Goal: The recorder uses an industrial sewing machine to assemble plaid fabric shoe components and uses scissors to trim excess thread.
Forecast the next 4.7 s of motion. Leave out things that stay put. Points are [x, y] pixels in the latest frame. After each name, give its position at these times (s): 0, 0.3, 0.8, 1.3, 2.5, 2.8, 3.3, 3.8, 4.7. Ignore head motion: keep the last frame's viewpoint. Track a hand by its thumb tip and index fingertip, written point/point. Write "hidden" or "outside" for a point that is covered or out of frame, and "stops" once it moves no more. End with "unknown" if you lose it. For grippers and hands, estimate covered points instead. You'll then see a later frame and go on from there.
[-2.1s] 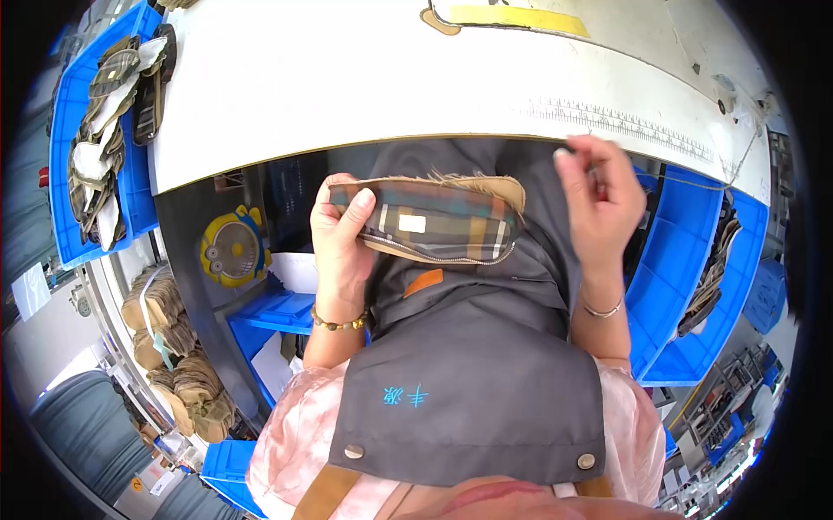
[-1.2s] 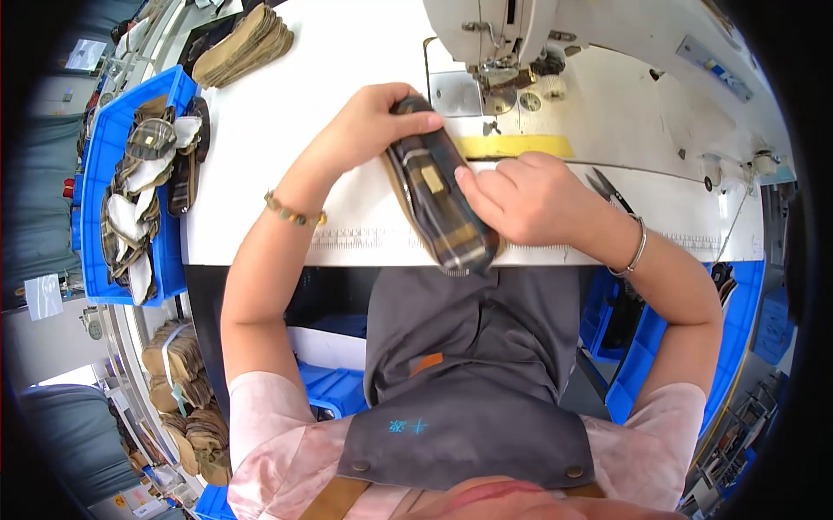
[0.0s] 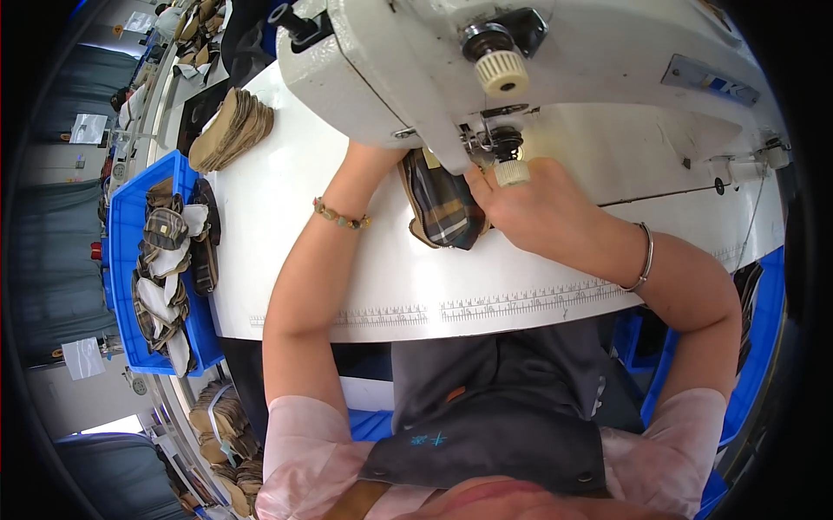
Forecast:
plaid fabric piece with tan lining: [440, 186] [452, 200] [438, 171] [435, 165] [433, 159] [437, 156] [439, 160] [438, 158] [445, 156]
left hand: [442, 101]/[429, 74] [452, 231]/[450, 189] [440, 221]/[459, 194] [443, 207]/[447, 188] [459, 219]/[472, 199] [451, 209]/[466, 185] [435, 205]/[458, 185] [448, 213]/[461, 189] [441, 199]/[456, 180]
right hand: [497, 201]/[500, 201] [505, 194]/[509, 193] [510, 230]/[509, 222] [495, 245]/[498, 239] [501, 247]/[481, 216] [499, 233]/[480, 203] [500, 230]/[482, 200] [485, 221]/[481, 211] [497, 212]/[495, 206]

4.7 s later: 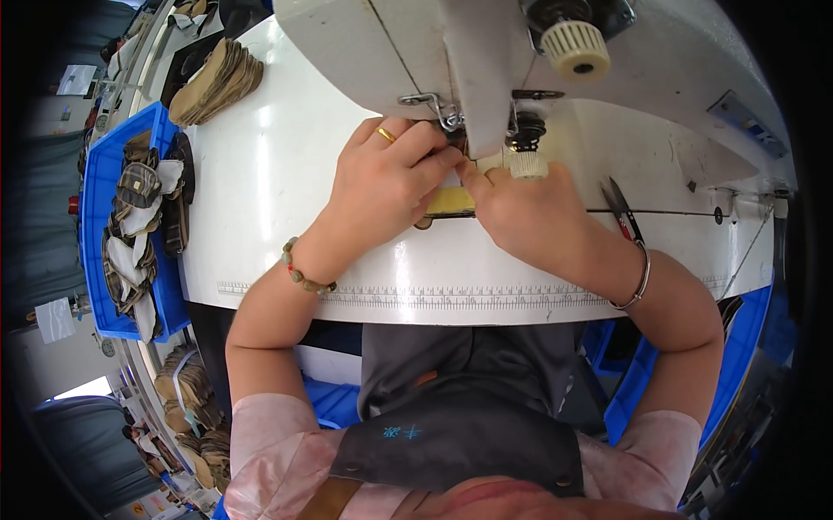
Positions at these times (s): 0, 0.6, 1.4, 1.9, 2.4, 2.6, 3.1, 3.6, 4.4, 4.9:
plaid fabric piece with tan lining: [442, 133] [429, 127] [438, 141] [446, 147] [379, 122] [374, 123] [413, 153] [342, 118] [352, 119] [354, 123]
left hand: [432, 177]/[451, 159] [431, 186]/[451, 163] [430, 171]/[460, 145] [424, 162]/[449, 136] [420, 169]/[450, 146] [424, 170]/[449, 149] [411, 154]/[422, 132] [412, 155]/[448, 141] [413, 155]/[447, 139] [419, 165]/[445, 147]

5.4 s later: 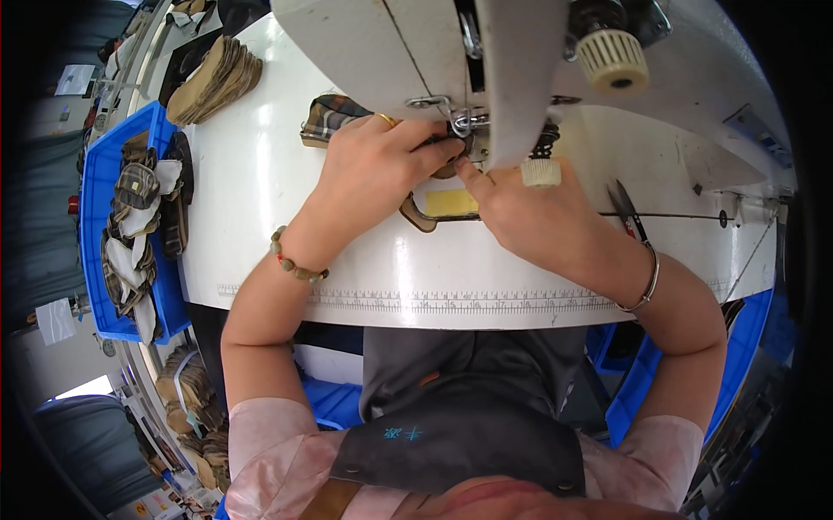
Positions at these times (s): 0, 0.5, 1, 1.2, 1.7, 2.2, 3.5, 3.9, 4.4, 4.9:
plaid fabric piece with tan lining: [351, 117] [352, 117] [350, 118] [349, 123] [349, 137] [348, 136] [379, 153] stops
left hand: [428, 160]/[447, 146] [429, 160]/[452, 145] [423, 156]/[450, 140] [426, 153]/[452, 137] [423, 155]/[448, 139] [423, 155]/[451, 136] [432, 157]/[430, 160] [428, 156]/[428, 163] [426, 159]/[443, 154] [432, 168]/[453, 160]
right hand: [494, 198]/[488, 190] [496, 196]/[476, 174] [494, 193]/[487, 183] [498, 185]/[473, 160] [500, 189]/[502, 193] [495, 187]/[496, 186] [462, 259]/[469, 255] [502, 156]/[503, 154] [497, 192]/[475, 170] [500, 194]/[489, 182]

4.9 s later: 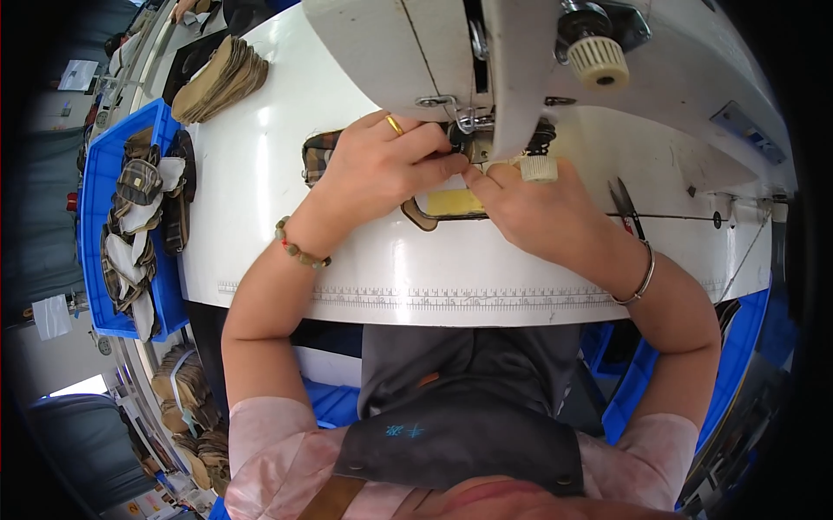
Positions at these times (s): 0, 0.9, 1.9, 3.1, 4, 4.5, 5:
plaid fabric piece with tan lining: [384, 151] [382, 164] [389, 171] [412, 216] stops
left hand: [433, 170]/[454, 162] [434, 170]/[459, 158] [436, 156]/[458, 144] [446, 157]/[461, 140] [426, 167]/[448, 156] [436, 167]/[451, 155] [436, 165]/[453, 150]
right hand: [498, 196]/[488, 184] [500, 198]/[486, 181] [495, 188]/[487, 179] [492, 178]/[502, 178] [491, 189]/[501, 190] [500, 183]/[509, 184] [490, 187]/[489, 182]

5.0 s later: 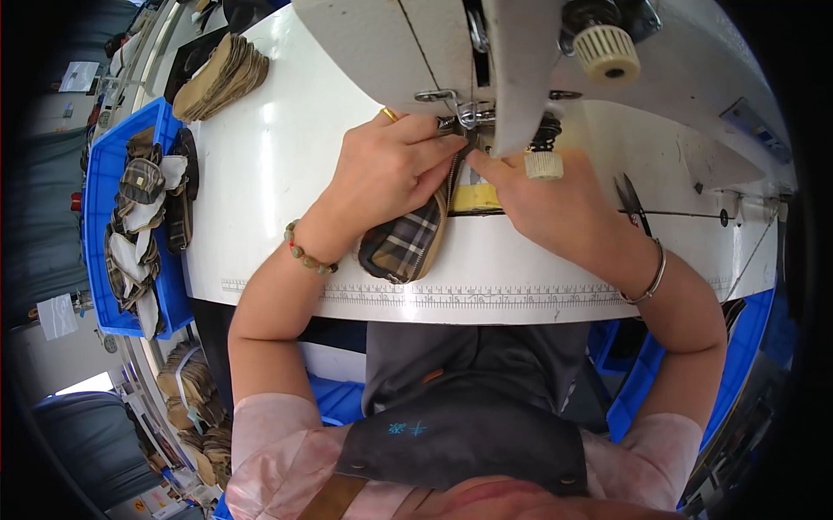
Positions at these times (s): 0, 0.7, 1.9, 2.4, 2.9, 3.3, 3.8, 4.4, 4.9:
plaid fabric piece with tan lining: [419, 212] [430, 211] [441, 214] [438, 212] [444, 214] [434, 204] [445, 208] [447, 177] [433, 182]
left hand: [439, 160]/[455, 145] [447, 152]/[462, 137] [440, 160]/[460, 147] [438, 158]/[459, 142] [435, 169]/[457, 152] [436, 152]/[411, 104] [439, 151]/[412, 108] [422, 117]/[407, 93] [384, 125]/[379, 105]
right hand: [494, 182]/[492, 177] [488, 180]/[489, 172] [484, 208]/[473, 184] [486, 210]/[483, 198] [484, 212]/[477, 189] [492, 205]/[474, 175] [498, 210]/[498, 200] [498, 195]/[501, 192] [490, 192]/[476, 170]

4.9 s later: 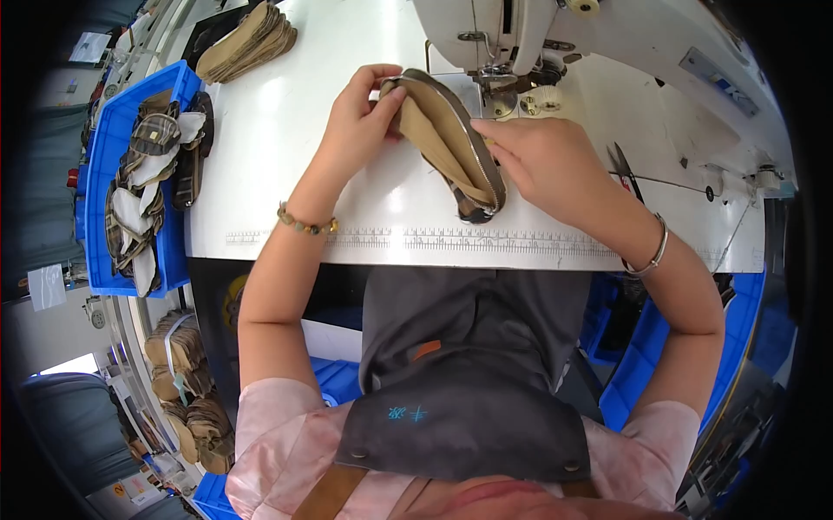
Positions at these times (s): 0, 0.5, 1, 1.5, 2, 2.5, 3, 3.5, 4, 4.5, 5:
plaid fabric piece with tan lining: [445, 143] [397, 289] [430, 313] [422, 307] [430, 300] [449, 296] [453, 299] [458, 321] [447, 329] [454, 348] [451, 346]
left hand: [402, 92]/[398, 76] [330, 259]/[323, 232] [375, 292]/[396, 287] [374, 288]/[396, 285] [348, 293]/[380, 288] [362, 316]/[379, 292] [376, 313]/[385, 300] [400, 325]/[393, 300] [382, 320]/[387, 303] [449, 338]/[452, 332] [446, 328]/[450, 340]
right hand: [498, 151]/[485, 132] [451, 338]/[453, 292] [447, 344]/[460, 325] [442, 343]/[454, 328] [481, 319]/[489, 303] [525, 293]/[522, 280] [524, 299]/[522, 279] [523, 319]/[528, 292] [507, 338]/[510, 308] [472, 354]/[472, 333] [463, 351]/[467, 344]

